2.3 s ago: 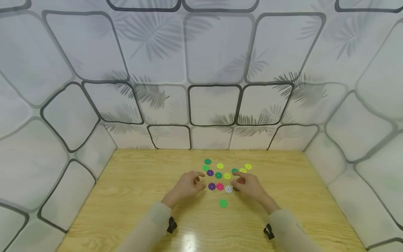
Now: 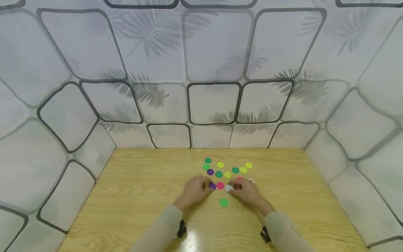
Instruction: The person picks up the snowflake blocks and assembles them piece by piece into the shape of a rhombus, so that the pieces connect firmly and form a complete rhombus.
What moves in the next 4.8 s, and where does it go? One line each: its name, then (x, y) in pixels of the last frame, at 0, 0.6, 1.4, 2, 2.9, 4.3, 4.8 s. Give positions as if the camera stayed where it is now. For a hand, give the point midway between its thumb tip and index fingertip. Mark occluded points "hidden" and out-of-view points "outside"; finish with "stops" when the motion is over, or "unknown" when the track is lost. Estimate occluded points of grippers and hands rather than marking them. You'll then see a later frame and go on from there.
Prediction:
purple snowflake block: (212, 186) (214, 187) (211, 181) (206, 170) (209, 171) (213, 172) (213, 173)
white snowflake block: (229, 188) (230, 187) (229, 184) (225, 176) (220, 173) stops
left hand: (212, 186) (214, 187) (212, 181) (207, 171) (210, 172) stops
right hand: (228, 187) (228, 187) (229, 183) (225, 176) (220, 173) stops

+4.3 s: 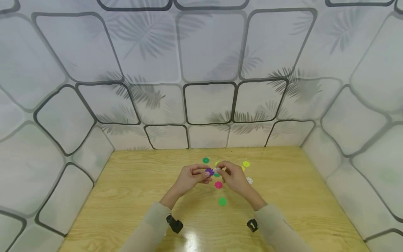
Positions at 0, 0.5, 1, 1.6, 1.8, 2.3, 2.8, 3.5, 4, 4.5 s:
purple snowflake block: (210, 172) (210, 172) (210, 173) (209, 171) (207, 173) (205, 174) (202, 171) stops
white snowflake block: (217, 171) (217, 171) (217, 172) (216, 171) (214, 172) (212, 173) (210, 171) stops
right hand: (216, 170) (216, 171) (216, 171) (215, 171) (213, 172) (214, 174) (217, 178) (219, 184) stops

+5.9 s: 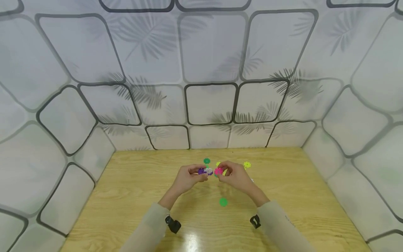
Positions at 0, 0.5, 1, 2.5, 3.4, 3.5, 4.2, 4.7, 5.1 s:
pink snowflake block: (219, 172) (218, 171) (217, 171) (215, 171) (213, 174) (213, 174) (214, 175) (210, 173) (211, 171)
right hand: (218, 173) (217, 172) (216, 172) (215, 171) (215, 171) (215, 172) (216, 172) (225, 173) (235, 176)

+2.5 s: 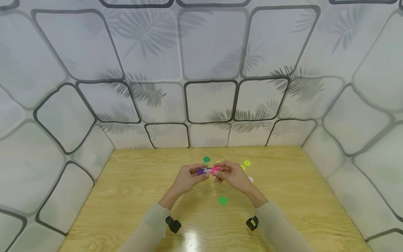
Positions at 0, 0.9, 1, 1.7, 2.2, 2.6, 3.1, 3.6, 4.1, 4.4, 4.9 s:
right hand: (215, 169) (215, 169) (215, 170) (216, 171) (225, 171) (235, 174) (235, 179) stops

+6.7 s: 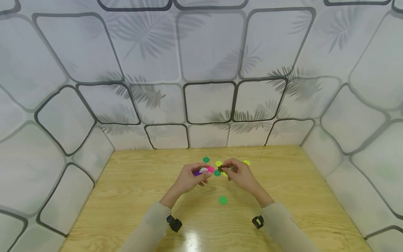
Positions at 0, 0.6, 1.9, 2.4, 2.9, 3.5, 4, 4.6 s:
right hand: (222, 168) (219, 168) (217, 168) (216, 169) (216, 167) (218, 166) (227, 166) (238, 168)

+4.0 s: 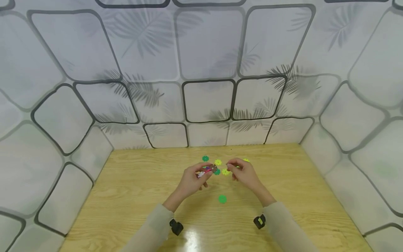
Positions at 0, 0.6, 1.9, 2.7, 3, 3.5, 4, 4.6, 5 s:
white snowflake block: (250, 177) (250, 177) (250, 177) (248, 177) (248, 177) (243, 174) (234, 168) (224, 167) (220, 166)
right hand: (227, 165) (238, 166) (249, 176) (248, 177) (249, 177) (244, 172) (233, 168) (224, 167) (220, 166)

